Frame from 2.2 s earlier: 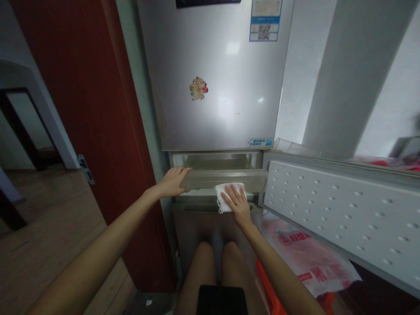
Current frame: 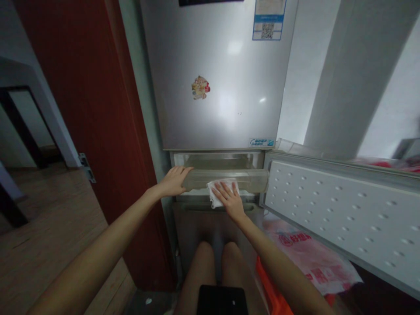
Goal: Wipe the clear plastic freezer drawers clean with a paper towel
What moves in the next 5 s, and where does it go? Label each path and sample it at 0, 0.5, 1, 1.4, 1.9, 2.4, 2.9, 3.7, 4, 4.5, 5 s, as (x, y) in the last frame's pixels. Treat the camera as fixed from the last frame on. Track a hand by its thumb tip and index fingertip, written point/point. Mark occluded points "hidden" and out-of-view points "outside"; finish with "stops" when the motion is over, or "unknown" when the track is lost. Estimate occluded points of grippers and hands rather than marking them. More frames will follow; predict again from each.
white paper towel: (222, 192) (223, 187) (202, 186) (207, 197) (220, 188) (233, 194) (251, 240) (259, 198) (258, 194) (254, 188) (251, 182)
left hand: (187, 188)/(192, 169) (186, 188)/(192, 169) (184, 187)/(193, 169) (184, 187)/(193, 169) (186, 188)/(193, 169) (186, 187)/(192, 169) (185, 187)/(191, 164) (187, 205)/(186, 188) (191, 201)/(186, 185) (192, 196)/(188, 180) (192, 192)/(190, 175)
right hand: (221, 198)/(213, 189) (223, 195)/(213, 182) (197, 194)/(189, 184) (205, 205)/(196, 198) (218, 195)/(209, 188) (233, 200)/(224, 189) (258, 249)/(250, 233) (261, 214)/(255, 190) (258, 210)/(253, 187) (256, 203)/(250, 182) (253, 196)/(246, 176)

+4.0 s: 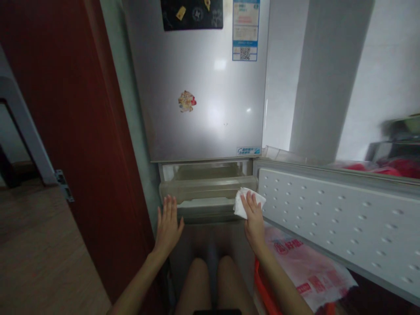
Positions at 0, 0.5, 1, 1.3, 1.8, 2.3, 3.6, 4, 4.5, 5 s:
white paper towel: (248, 202) (244, 196) (241, 190) (239, 185) (236, 180) (234, 176) (223, 186) (224, 186) (224, 186) (223, 192)
clear plastic freezer drawer: (209, 188) (208, 185) (208, 182) (205, 179) (207, 176) (207, 174) stops
left hand: (181, 215)/(174, 198) (181, 210)/(176, 192) (181, 205)/(179, 187) (182, 200)/(181, 181) (184, 194)/(185, 178) (189, 187)/(185, 175) (196, 187)/(198, 185) (197, 185)/(199, 185) (197, 184)/(199, 185) (194, 187)/(196, 190)
right hand: (250, 219)/(242, 196) (247, 212)/(239, 190) (244, 205)/(235, 184) (243, 199)/(233, 181) (240, 191)/(231, 176) (238, 185)/(229, 174) (227, 183)/(226, 183) (228, 183)/(227, 183) (228, 184)/(227, 184) (228, 190)/(228, 189)

